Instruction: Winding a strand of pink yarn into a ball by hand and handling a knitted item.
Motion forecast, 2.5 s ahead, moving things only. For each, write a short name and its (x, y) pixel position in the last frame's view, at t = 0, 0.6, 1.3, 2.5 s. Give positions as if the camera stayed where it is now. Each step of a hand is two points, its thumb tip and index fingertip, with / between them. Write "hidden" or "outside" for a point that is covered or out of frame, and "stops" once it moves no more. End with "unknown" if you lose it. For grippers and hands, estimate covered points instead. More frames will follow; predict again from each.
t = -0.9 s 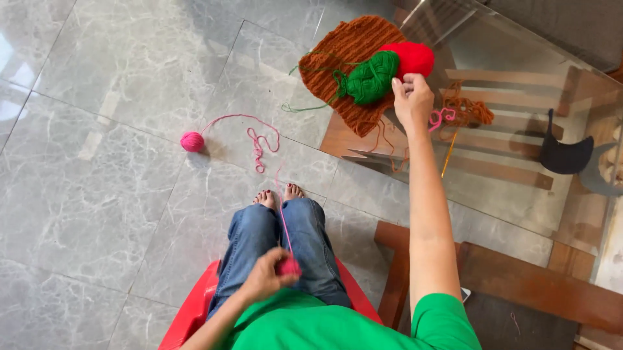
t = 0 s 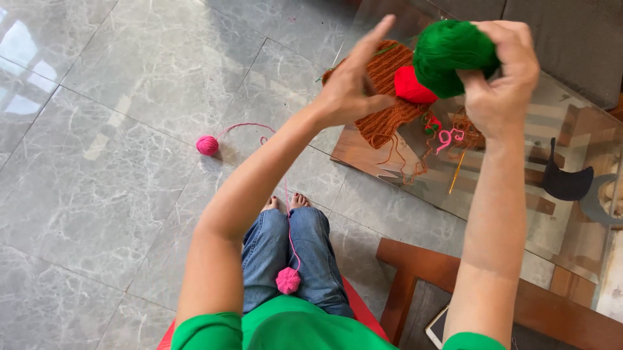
green yarn skein: (454, 56) (387, 116) (413, 99) (396, 105)
left hand: (383, 99)/(390, 28) (339, 65)/(345, 75) outside/(218, 6) outside/(288, 14)
right hand: (469, 65)/(475, 30) (408, 128)/(393, 113) (420, 113)/(425, 98) (384, 124)/(402, 104)

